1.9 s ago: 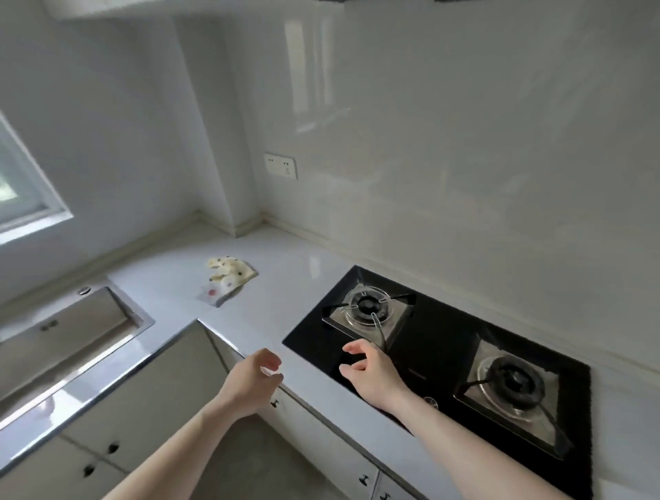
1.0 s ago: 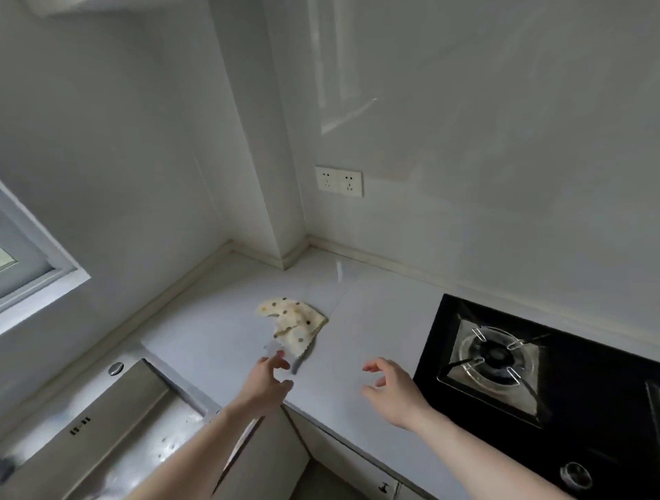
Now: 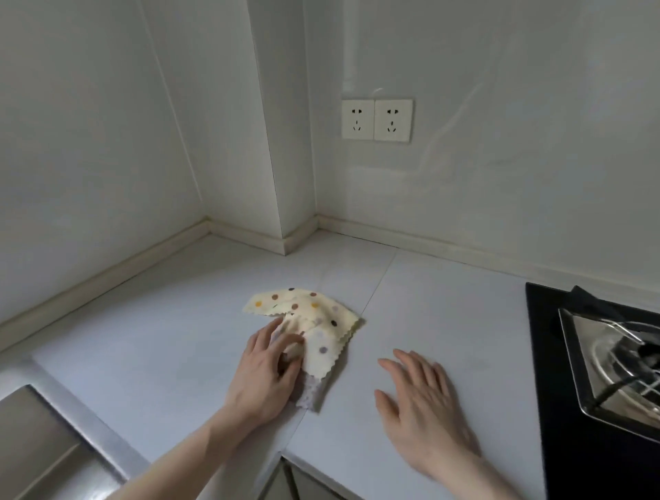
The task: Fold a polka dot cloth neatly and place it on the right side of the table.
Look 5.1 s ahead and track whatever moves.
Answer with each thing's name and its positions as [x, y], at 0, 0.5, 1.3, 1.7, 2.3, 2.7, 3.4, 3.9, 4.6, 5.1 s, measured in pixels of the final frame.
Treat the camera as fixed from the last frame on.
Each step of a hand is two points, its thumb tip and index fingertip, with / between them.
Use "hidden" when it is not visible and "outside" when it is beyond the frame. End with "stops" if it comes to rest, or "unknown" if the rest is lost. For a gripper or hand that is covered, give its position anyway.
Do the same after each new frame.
cream polka dot cloth: [315, 322] [305, 338] [287, 313] [370, 437] [388, 387] [434, 453] [438, 413] [508, 433] [512, 371] outside
left hand: [298, 357]/[304, 338] [276, 355]/[290, 343] [271, 270]/[306, 268] [464, 426]/[469, 429] [424, 346]/[433, 356] [430, 364]/[483, 362] [477, 374]/[504, 357] [529, 449]/[432, 336] [415, 301]/[426, 297] outside
right hand: [381, 397]/[382, 373] [382, 409]/[383, 378] [432, 451]/[435, 397] outside/[454, 486] outside outside [520, 475]/[496, 485] [534, 346]/[552, 372] outside/[655, 354] outside

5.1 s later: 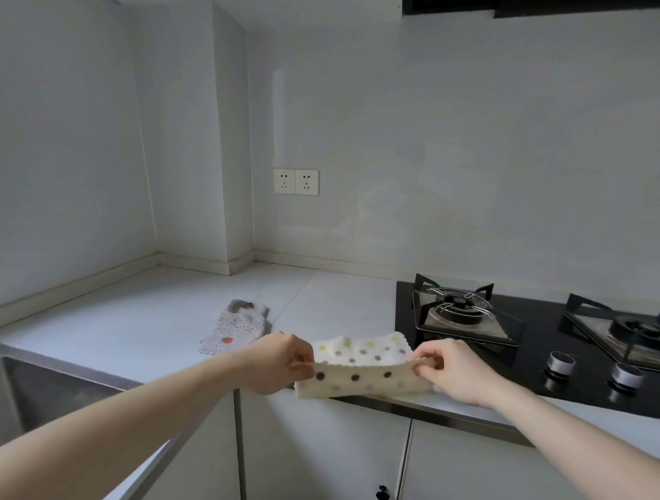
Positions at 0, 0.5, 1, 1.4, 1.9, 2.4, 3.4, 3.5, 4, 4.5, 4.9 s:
cream polka dot cloth: [359, 369] [360, 352] [353, 357] [357, 352] [332, 354] [326, 358] [329, 349] [328, 348] [326, 337] stops
left hand: [311, 366]/[304, 371] [305, 335]/[302, 344] [315, 342]/[305, 326] [306, 336]/[303, 335] [296, 331]/[307, 337] [296, 327]/[303, 332] [310, 332]/[310, 333] [308, 332]/[310, 332] [306, 331]/[311, 328] [313, 326]/[300, 345] [309, 341]/[302, 317]
right hand: [414, 367]/[410, 368] [398, 323]/[396, 317] [392, 340]/[409, 333] [394, 334]/[404, 337] [344, 314]/[348, 319] [325, 325]/[324, 325] [353, 346]/[345, 321] [351, 343]/[342, 323] [352, 339]/[345, 336] [353, 332]/[353, 345] [343, 344]/[354, 331]

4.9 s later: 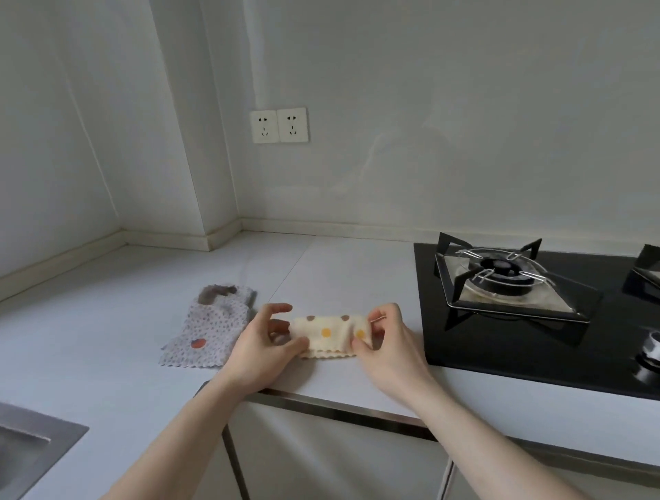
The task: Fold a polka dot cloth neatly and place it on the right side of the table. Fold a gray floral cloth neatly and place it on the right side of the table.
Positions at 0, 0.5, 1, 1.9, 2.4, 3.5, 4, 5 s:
cream polka dot cloth: [330, 335] [320, 299] [517, 8] hidden hidden outside outside hidden
left hand: [308, 340]/[296, 307] [302, 323]/[291, 337] [427, 158]/[411, 172] outside outside outside outside outside
right hand: [355, 340]/[368, 321] [353, 338]/[357, 334] [553, 151]/[544, 155] unknown

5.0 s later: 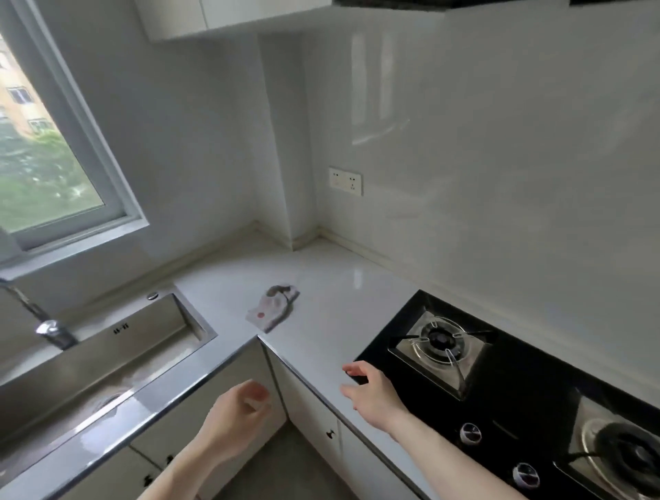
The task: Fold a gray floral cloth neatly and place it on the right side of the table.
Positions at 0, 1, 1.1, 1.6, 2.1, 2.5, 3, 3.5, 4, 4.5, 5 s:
gray floral cloth: [272, 307] [272, 307] [272, 307] [272, 307] [282, 303] [279, 309] [272, 314] [261, 333] [261, 370] [278, 359] [287, 354]
left hand: [266, 408]/[269, 401] [227, 324]/[237, 324] [226, 325]/[238, 325] [262, 316]/[273, 307] [273, 313]/[275, 305] [269, 319]/[270, 321] [259, 339]/[268, 336] [261, 314]/[266, 318] [254, 322]/[255, 322] [246, 311]/[251, 315] [259, 307]/[262, 308]
right hand: [343, 386]/[340, 366] [271, 315]/[276, 307] [272, 315]/[276, 306] [294, 319]/[294, 310] [297, 330]/[300, 317] [290, 337]/[298, 325] [274, 373]/[292, 350] [259, 351]/[290, 344] [254, 343]/[263, 340] [284, 344]/[283, 352] [318, 332]/[321, 347]

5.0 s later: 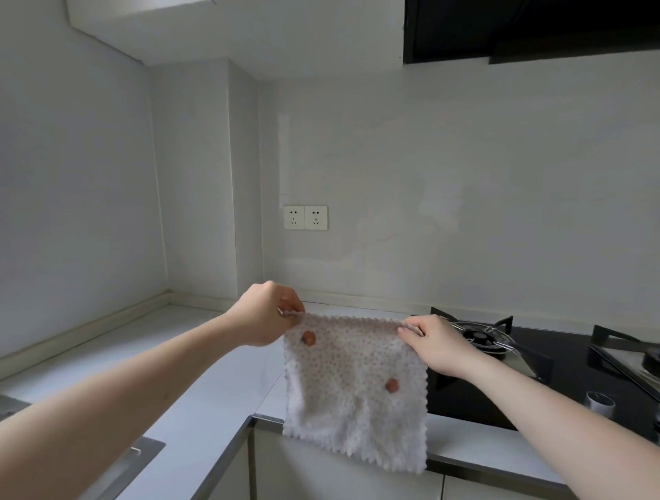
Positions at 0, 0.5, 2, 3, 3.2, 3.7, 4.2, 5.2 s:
gray floral cloth: [356, 390] [355, 371] [369, 392] [352, 388] [340, 387] [321, 393] [323, 397] [324, 377]
left hand: [297, 317]/[303, 317] [309, 314]/[310, 321] [343, 382]/[342, 370] [304, 374]/[304, 369] [296, 373]/[302, 369] [291, 363]/[298, 359] [306, 373]/[306, 378] [302, 381]/[307, 378]
right hand: [399, 328]/[421, 341] [393, 321]/[394, 320] [397, 386]/[401, 368] [387, 358]/[391, 358] [364, 350]/[366, 350] [318, 364]/[317, 363] [336, 382]/[340, 381] [350, 384]/[345, 380]

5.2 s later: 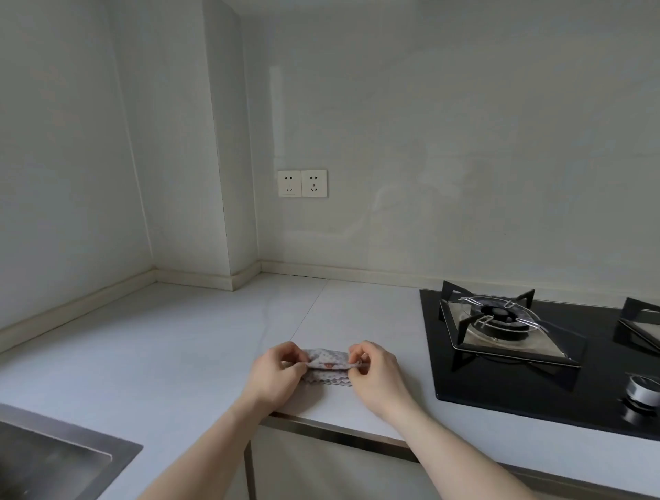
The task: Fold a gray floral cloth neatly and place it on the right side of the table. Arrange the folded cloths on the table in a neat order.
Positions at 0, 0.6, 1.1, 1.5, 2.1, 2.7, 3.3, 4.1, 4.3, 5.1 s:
gray floral cloth: [328, 366] [328, 362] [365, 330] [520, 274] outside outside outside outside outside outside
left hand: [302, 369]/[308, 366] [317, 365]/[298, 346] [350, 355]/[335, 347] [505, 256]/[474, 295] outside outside outside outside outside outside
right hand: [357, 371]/[352, 367] [348, 375]/[357, 364] [392, 361]/[395, 354] [568, 314]/[571, 324] outside outside outside outside outside outside

